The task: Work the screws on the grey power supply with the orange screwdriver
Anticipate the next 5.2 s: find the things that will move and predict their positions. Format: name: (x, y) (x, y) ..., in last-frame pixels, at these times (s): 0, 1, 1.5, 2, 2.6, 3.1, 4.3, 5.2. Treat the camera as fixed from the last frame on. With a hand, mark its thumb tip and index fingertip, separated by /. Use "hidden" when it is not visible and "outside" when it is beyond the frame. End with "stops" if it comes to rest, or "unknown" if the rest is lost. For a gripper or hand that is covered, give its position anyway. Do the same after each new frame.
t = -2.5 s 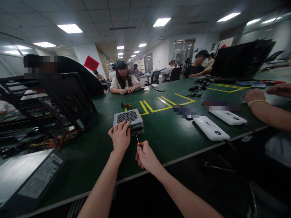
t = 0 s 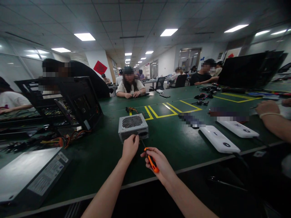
orange and black screwdriver: (150, 158) (153, 159) (155, 157) (156, 157) (156, 158) (158, 156) (155, 159) (152, 159)
left hand: (138, 135)/(139, 140) (142, 134)/(141, 137) (141, 135)/(141, 136) (141, 134)/(141, 136) (141, 134)/(142, 135) (140, 134)/(142, 136) (140, 135)/(144, 133) (140, 136)/(143, 135)
right hand: (147, 151)/(148, 149) (150, 151)/(150, 149) (152, 150)/(152, 149) (154, 149)/(154, 149) (154, 150)/(154, 148) (156, 149)/(156, 148) (152, 152)/(152, 151) (150, 153)/(150, 151)

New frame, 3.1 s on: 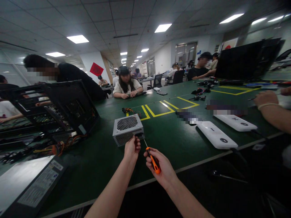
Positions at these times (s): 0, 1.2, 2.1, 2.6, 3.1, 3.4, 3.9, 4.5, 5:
orange and black screwdriver: (151, 158) (148, 162) (146, 162) (146, 161) (146, 161) (146, 160) (145, 159) (143, 159) (143, 158)
right hand: (149, 150)/(150, 149) (145, 154)/(146, 154) (143, 156)/(144, 153) (144, 155)/(144, 153) (143, 153)/(145, 152) (143, 153)/(144, 151) (142, 152)/(144, 151) (139, 153)/(141, 151) (140, 149)/(140, 152)

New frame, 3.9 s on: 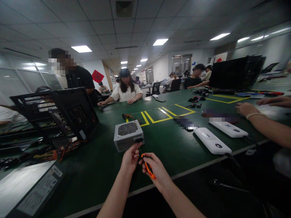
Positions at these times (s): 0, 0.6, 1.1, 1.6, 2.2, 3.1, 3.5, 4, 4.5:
orange and black screwdriver: (146, 164) (144, 164) (143, 163) (142, 164) (143, 164) (141, 163) (142, 163) (141, 163) (141, 162)
right hand: (143, 157)/(145, 156) (140, 158)/(142, 156) (141, 154)/(141, 157) (141, 155)/(138, 159) (139, 154)/(138, 158) (139, 156)/(139, 158) (141, 156)/(138, 158) (137, 156)/(141, 156) (139, 153)/(136, 157)

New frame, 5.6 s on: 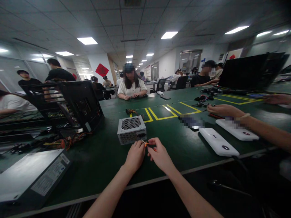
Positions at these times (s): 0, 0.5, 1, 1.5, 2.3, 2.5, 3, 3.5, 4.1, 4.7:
orange and black screwdriver: (149, 145) (151, 144) (151, 150) (151, 151) (151, 150) (148, 153) (148, 153) (142, 152) (141, 156) (145, 157)
left hand: (145, 149)/(147, 147) (144, 149)/(148, 151) (88, 153)/(94, 149) (82, 150)/(84, 151) (131, 141)/(133, 131) (139, 140)/(139, 128) (140, 138)/(139, 136) stops
right hand: (149, 148)/(149, 143) (150, 146)/(149, 141) (149, 151)/(149, 148) (149, 151)/(148, 148) (150, 151)/(150, 148) (148, 154)/(147, 150) (146, 153)/(146, 151) (144, 160)/(139, 150) (137, 161)/(137, 159) (143, 162)/(144, 160)

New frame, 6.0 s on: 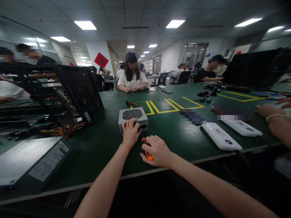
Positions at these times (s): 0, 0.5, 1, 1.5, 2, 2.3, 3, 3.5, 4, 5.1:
orange and black screwdriver: (146, 148) (146, 147) (147, 147) (147, 147) (146, 147) (147, 146) (147, 147) (156, 147) (158, 177) (160, 177)
left hand: (140, 129)/(140, 126) (140, 128)/(140, 126) (136, 131)/(137, 125) (141, 127)/(145, 129) (139, 128)/(144, 128) (140, 129)/(144, 128) (140, 130)/(141, 129) (137, 132)/(138, 130) (139, 139)/(146, 135) (144, 142)/(143, 137)
right hand: (143, 153)/(145, 149) (146, 152)/(145, 151) (147, 150)/(145, 150) (144, 150)/(145, 148) (143, 151)/(145, 148) (146, 150)/(145, 150) (146, 151)/(145, 149) (154, 150)/(152, 147) (157, 179)/(153, 175) (159, 179)/(154, 174)

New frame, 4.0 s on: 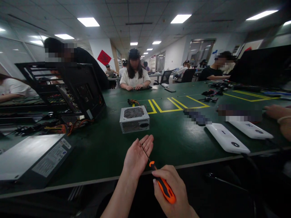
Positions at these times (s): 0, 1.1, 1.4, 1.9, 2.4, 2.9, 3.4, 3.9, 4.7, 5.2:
orange and black screwdriver: (159, 179) (161, 179) (161, 179) (162, 178) (164, 179) (165, 181) (158, 165) (149, 148) stops
left hand: (140, 139)/(147, 135) (145, 142)/(144, 137) (145, 141)/(145, 138) (146, 139)/(147, 136) (146, 139)/(147, 136) (146, 140)/(147, 137) (145, 135)/(144, 132) (141, 128)/(142, 127) (139, 129)/(140, 127) (139, 130)/(141, 127)
right hand: (159, 181)/(154, 177) (160, 181)/(156, 175) (161, 181)/(155, 176) (161, 179)/(155, 175) (164, 180)/(159, 175) (164, 182)/(159, 176) (156, 170)/(152, 158) (150, 155)/(146, 144) (148, 152)/(145, 141) (147, 151)/(145, 140)

